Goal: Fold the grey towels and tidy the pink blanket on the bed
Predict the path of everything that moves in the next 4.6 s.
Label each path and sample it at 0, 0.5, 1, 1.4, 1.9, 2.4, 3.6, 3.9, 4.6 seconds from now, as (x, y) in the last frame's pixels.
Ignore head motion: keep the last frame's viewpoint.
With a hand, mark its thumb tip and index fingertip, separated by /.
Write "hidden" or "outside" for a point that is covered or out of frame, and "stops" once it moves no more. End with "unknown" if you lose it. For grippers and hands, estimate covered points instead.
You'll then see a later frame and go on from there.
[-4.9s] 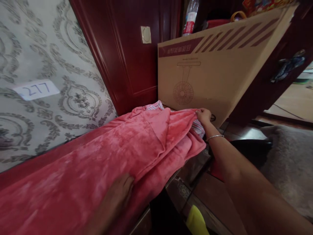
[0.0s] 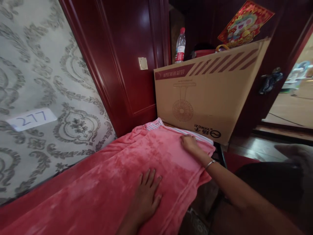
pink fleece blanket: (105, 195) (102, 196) (106, 194) (104, 195) (108, 190) (104, 191) (107, 202) (101, 206) (99, 206)
left hand: (157, 194)/(162, 177) (159, 200)/(162, 179) (161, 201)/(162, 183) (159, 195)/(163, 184) (133, 184)/(129, 167) (111, 178)/(105, 170) (115, 170)/(109, 164) (114, 169)/(109, 164) (164, 206)/(166, 211)
right hand: (181, 140)/(179, 139) (163, 127)/(165, 128) unknown

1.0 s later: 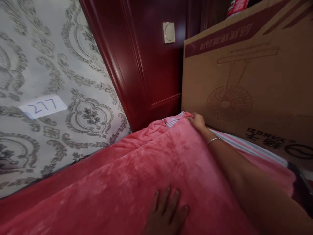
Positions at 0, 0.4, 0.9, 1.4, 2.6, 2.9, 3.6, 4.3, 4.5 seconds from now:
pink fleece blanket: (112, 202) (111, 200) (115, 197) (113, 194) (113, 213) (105, 218) (100, 224) (94, 221) (89, 221)
left hand: (183, 233)/(185, 208) (180, 223)/(187, 210) (145, 201)/(140, 178) (121, 180)/(116, 167) (125, 174)/(119, 162) (123, 173)/(119, 163) outside (150, 226)/(150, 197) (151, 227)/(151, 198)

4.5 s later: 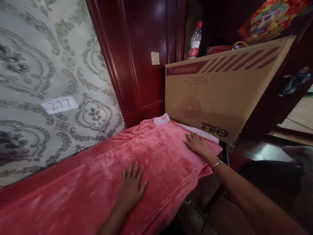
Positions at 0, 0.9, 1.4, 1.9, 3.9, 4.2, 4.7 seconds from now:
pink fleece blanket: (100, 185) (102, 191) (103, 195) (117, 194) (117, 193) (110, 195) (100, 213)
left hand: (144, 181)/(144, 167) (112, 163)/(111, 155) (100, 170)/(94, 163) (102, 170)/(95, 164) (95, 177)/(90, 170) outside outside
right hand: (183, 141)/(184, 135) (165, 125)/(165, 124) (165, 129)/(166, 127) (136, 143)/(134, 140) unknown

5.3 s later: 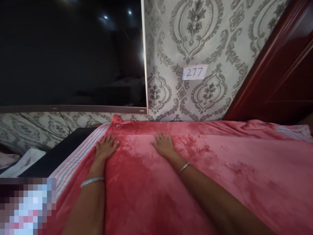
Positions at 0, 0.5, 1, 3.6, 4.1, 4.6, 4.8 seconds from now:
pink fleece blanket: (205, 175) (196, 173) (197, 161) (218, 169) (222, 182) (251, 190) (255, 190)
left hand: (117, 142)/(115, 136) (116, 140)/(115, 135) (188, 142)/(184, 137) (212, 147)/(209, 143) outside outside/(204, 214) outside/(206, 233)
right hand: (152, 141)/(155, 136) (238, 142)/(235, 137) (197, 144)/(192, 135) outside outside outside outside

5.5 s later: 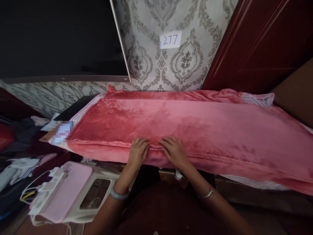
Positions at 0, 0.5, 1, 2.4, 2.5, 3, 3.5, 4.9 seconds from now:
pink fleece blanket: (182, 127) (179, 128) (179, 131) (163, 127) (164, 126) (162, 126) (161, 127) (166, 130)
left hand: (148, 145)/(151, 144) (145, 150)/(148, 147) (123, 145)/(127, 139) (115, 145)/(118, 139) (115, 147)/(117, 141) (112, 148)/(114, 147) (98, 141)/(95, 134) (97, 138)/(91, 132)
right hand: (164, 147)/(158, 142) (164, 149)/(159, 148) (155, 147)/(149, 143) (132, 144)/(126, 136) (130, 149)/(123, 141) (133, 150)/(121, 149) (122, 148)/(115, 141) (129, 155)/(121, 147)

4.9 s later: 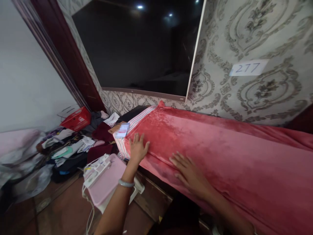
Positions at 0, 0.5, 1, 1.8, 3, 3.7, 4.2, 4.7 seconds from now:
pink fleece blanket: (235, 166) (253, 174) (257, 172) (235, 162) (261, 153) (260, 150) (254, 148) (263, 148)
left hand: (149, 143)/(145, 135) (161, 151)/(160, 143) (204, 180)/(208, 167) (231, 198)/(242, 186) (278, 215)/(296, 209) unknown
right hand: (177, 173)/(169, 160) (190, 186)/(180, 169) (229, 195)/(222, 177) (281, 218)/(277, 197) outside outside unknown

